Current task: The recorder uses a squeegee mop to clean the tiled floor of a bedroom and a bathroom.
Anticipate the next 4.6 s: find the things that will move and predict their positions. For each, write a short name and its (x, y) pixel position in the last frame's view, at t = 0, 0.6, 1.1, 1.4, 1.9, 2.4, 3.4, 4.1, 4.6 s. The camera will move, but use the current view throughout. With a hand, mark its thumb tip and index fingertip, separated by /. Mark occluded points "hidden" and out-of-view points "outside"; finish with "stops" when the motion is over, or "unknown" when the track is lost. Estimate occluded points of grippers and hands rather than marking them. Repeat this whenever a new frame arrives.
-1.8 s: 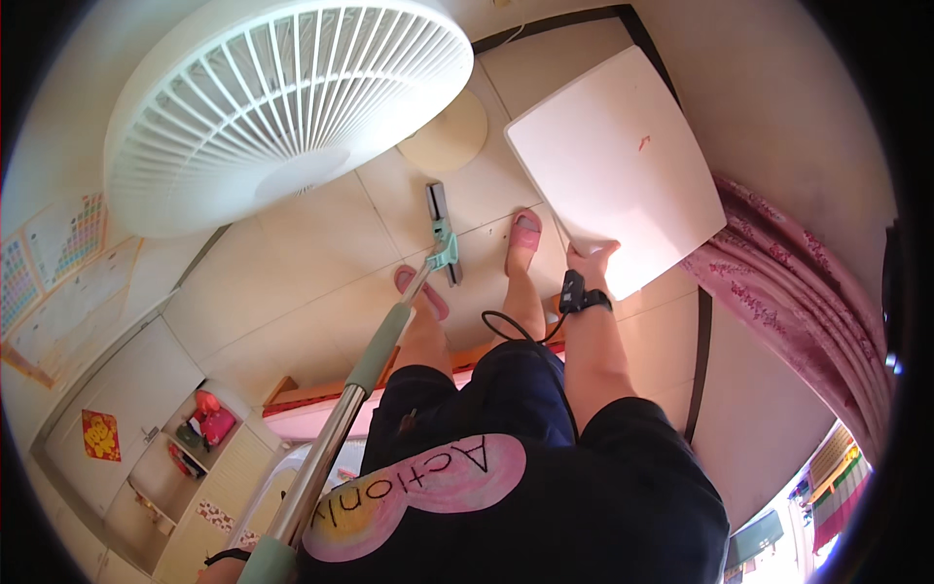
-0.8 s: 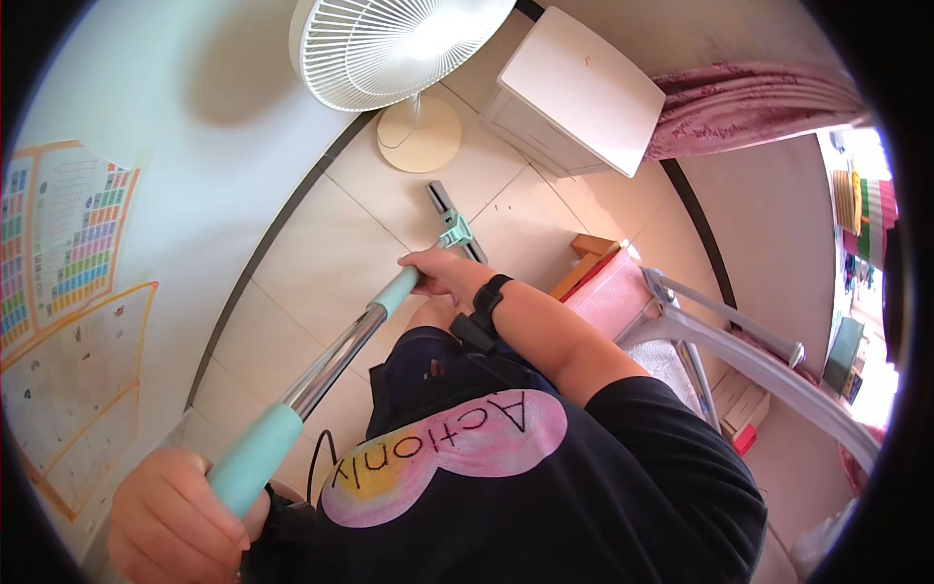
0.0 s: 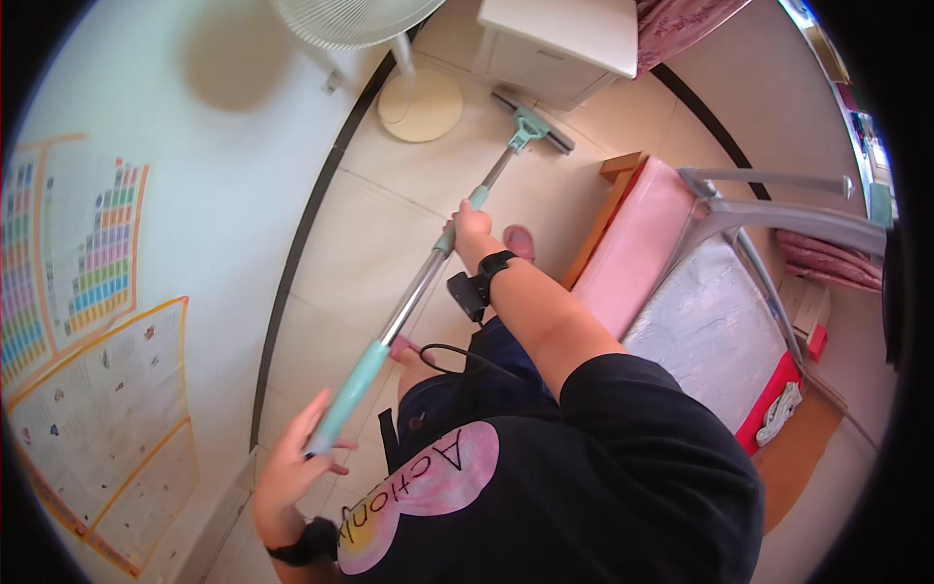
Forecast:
mint green squeegee mop: (450, 238) (291, 420) (459, 268) (364, 324) (362, 331) (411, 342) (408, 367) (290, 403) (278, 343)
left hand: (331, 449)/(327, 399) (216, 570)/(214, 561) (368, 412)/(363, 375) (237, 475)/(232, 446) (243, 483)/(238, 459) (295, 427)/(292, 405) (315, 435)/(321, 417) (212, 553)/(201, 542) (252, 473)/(242, 455)
right hand: (466, 200)/(461, 211) (287, 410)/(296, 413) (473, 233)/(476, 243) (354, 323)/(368, 327) (371, 312)/(369, 320) (447, 311)/(439, 316) (449, 326)/(446, 338) (309, 369)/(308, 370) (304, 300)/(304, 307)

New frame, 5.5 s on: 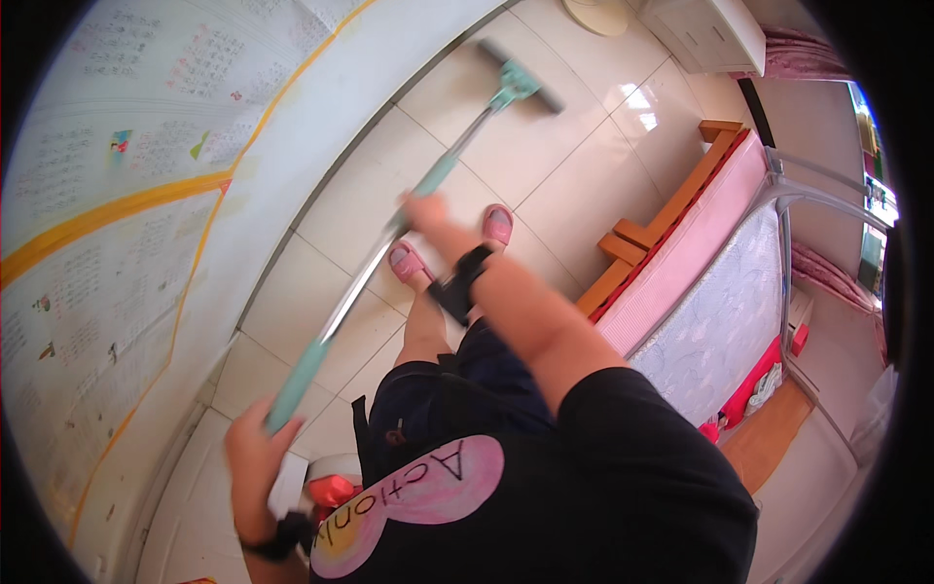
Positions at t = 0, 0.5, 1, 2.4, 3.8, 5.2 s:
mint green squeegee mop: (414, 201) (407, 228) (349, 262) (571, 246) (467, 352) (374, 405)
left hand: (299, 424)/(278, 405) (262, 396)/(246, 369) (203, 481)/(181, 471) (479, 354)/(475, 332) (326, 457)/(335, 424) (230, 466)/(238, 445)
right hand: (403, 195)/(411, 212) (388, 228)/(404, 235) (336, 263)/(337, 278) (543, 229)/(539, 229) (472, 313)/(470, 315) (382, 370)/(385, 371)

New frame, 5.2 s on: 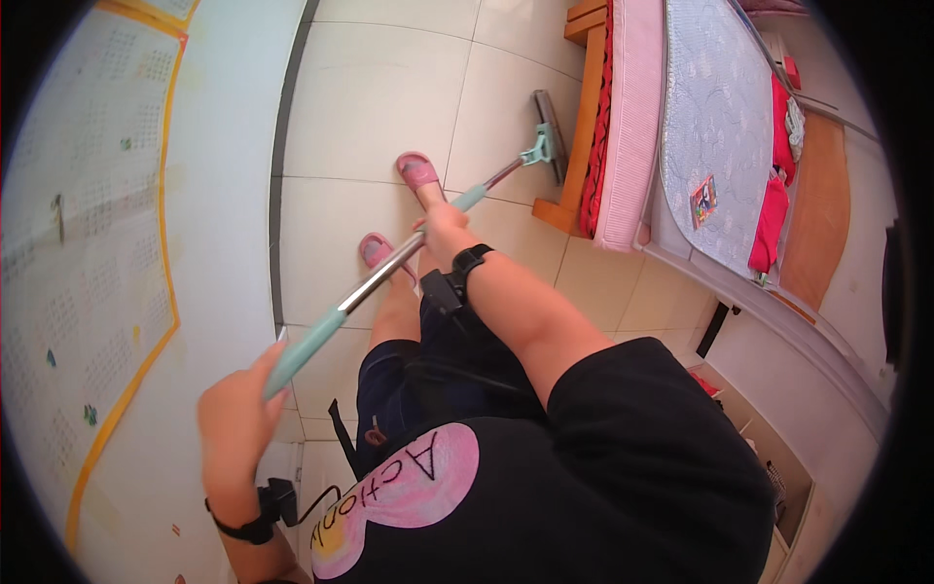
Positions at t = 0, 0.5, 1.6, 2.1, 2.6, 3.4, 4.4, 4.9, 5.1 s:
mint green squeegee mop: (444, 219) (352, 299) (341, 380) (349, 210) (374, 187) (451, 104) (399, 260) (407, 301) (352, 400)
left hand: (279, 399)/(273, 346) outside/(223, 573) outside (386, 461)/(367, 463) (336, 443)/(313, 426) (399, 313)/(389, 290) (322, 463)/(302, 428) (307, 478)/(296, 450) outside/(264, 580)
right hand: (435, 211)/(439, 217) (348, 274)/(349, 275) (343, 446)/(349, 442) (346, 202)/(349, 209) (377, 178)/(394, 182) (450, 108)/(454, 117) (387, 236)/(392, 241) (390, 289)/(398, 291) (347, 373)/(349, 376)

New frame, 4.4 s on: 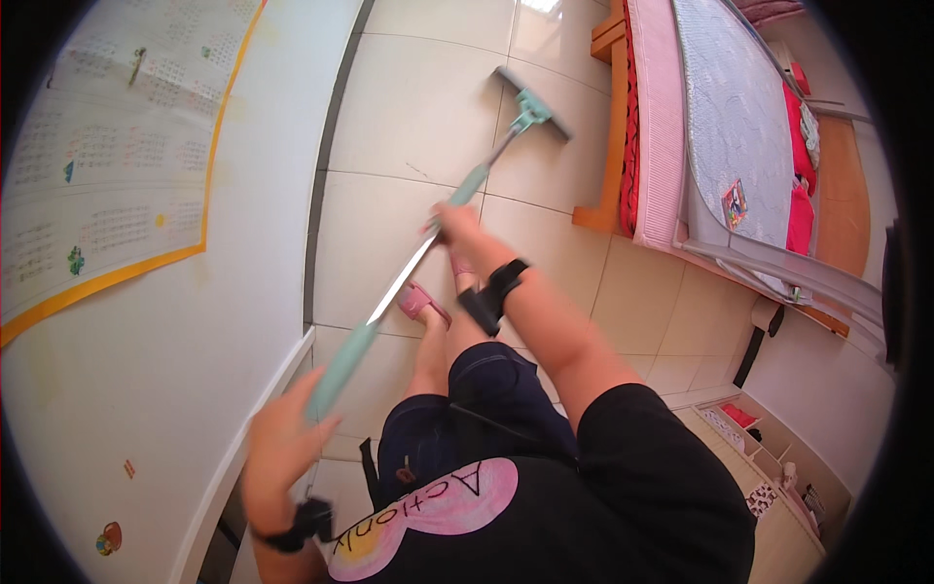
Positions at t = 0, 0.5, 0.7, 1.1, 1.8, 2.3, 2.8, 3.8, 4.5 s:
mint green squeegee mop: (450, 209) (453, 263) (382, 368) (424, 250) (428, 198) (393, 397) (379, 277) (360, 244) (403, 494)
left hand: (335, 420)/(319, 370) (312, 451)/(306, 413) outside/(228, 569) (330, 517)/(299, 499) (403, 378)/(388, 368) outside/(382, 579) (392, 493)/(371, 471) (377, 467)/(364, 476) outside
right hand: (434, 208)/(438, 216) (434, 262)/(441, 269) (378, 348)/(380, 355) (427, 224)/(428, 226) (446, 212)/(444, 218) (389, 379)/(396, 377) (387, 234)/(395, 254) (381, 202)/(383, 206) (384, 490)/(399, 478)

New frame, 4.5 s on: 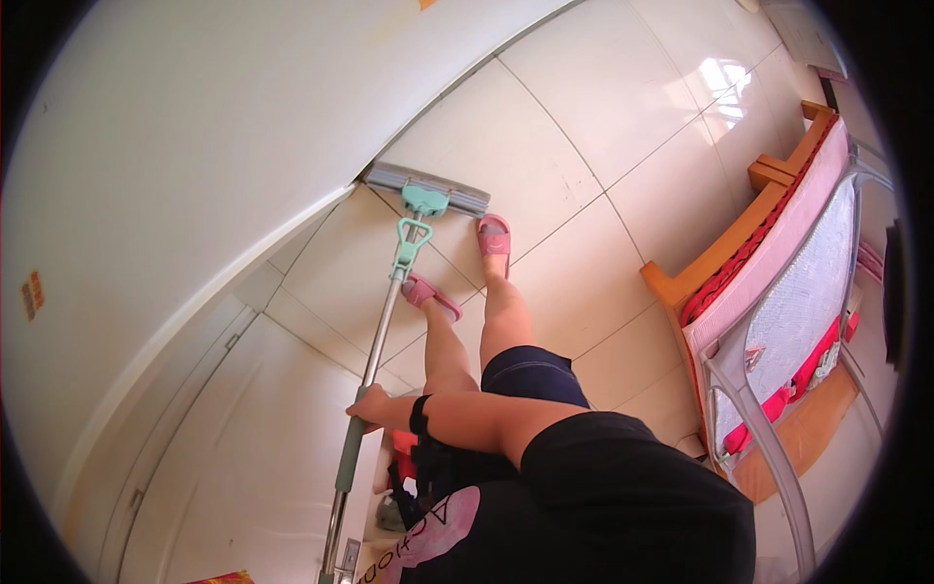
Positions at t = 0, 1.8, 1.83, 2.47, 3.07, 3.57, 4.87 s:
mint green squeegee mop: (359, 416) (528, 291) (532, 294) (334, 371) (633, 204) (391, 342) (630, 125)
left hand: outside (364, 434)/(361, 406) (372, 432)/(370, 403) (230, 513)/(218, 513) (504, 375)/(483, 355) (271, 526)/(268, 519) (508, 230)/(517, 250)
right hand: (344, 404)/(364, 397) (527, 247)/(524, 250) (536, 246)/(532, 249) (332, 339)/(335, 341) (613, 162)/(598, 166) (388, 333)/(387, 339) (575, 126)/(567, 122)

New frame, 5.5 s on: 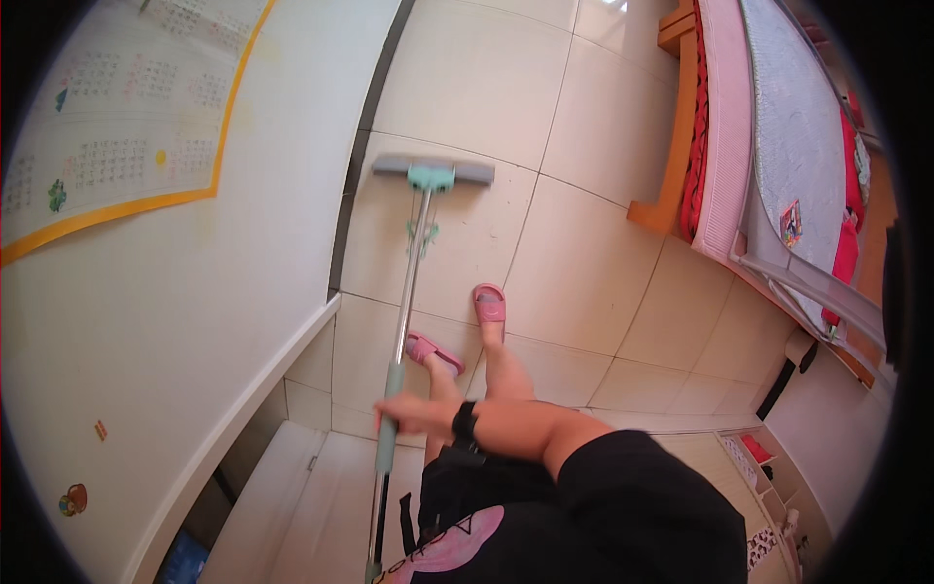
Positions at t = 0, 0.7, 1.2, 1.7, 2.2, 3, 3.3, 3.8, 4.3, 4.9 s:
mint green squeegee mop: (393, 401) (461, 243) (411, 341) (560, 257) (330, 449) (343, 437) (363, 504) (373, 413) (327, 469) (409, 385)
left hand: (366, 580)/outside (415, 439)/(409, 435) (351, 543)/(334, 558) (474, 419)/(469, 409) (255, 575)/(255, 565) (321, 566)/(322, 573) outside (321, 548)/(320, 552) outside (325, 519)/(311, 513)
right hand: (371, 406)/(374, 415) (447, 276)/(455, 283) (412, 319)/(412, 324) (557, 223)/(552, 232) (310, 454)/(316, 452) (338, 419)/(344, 427) (350, 514)/(356, 517) (382, 389)/(385, 390) (325, 450)/(331, 455) (422, 347)/(421, 352)

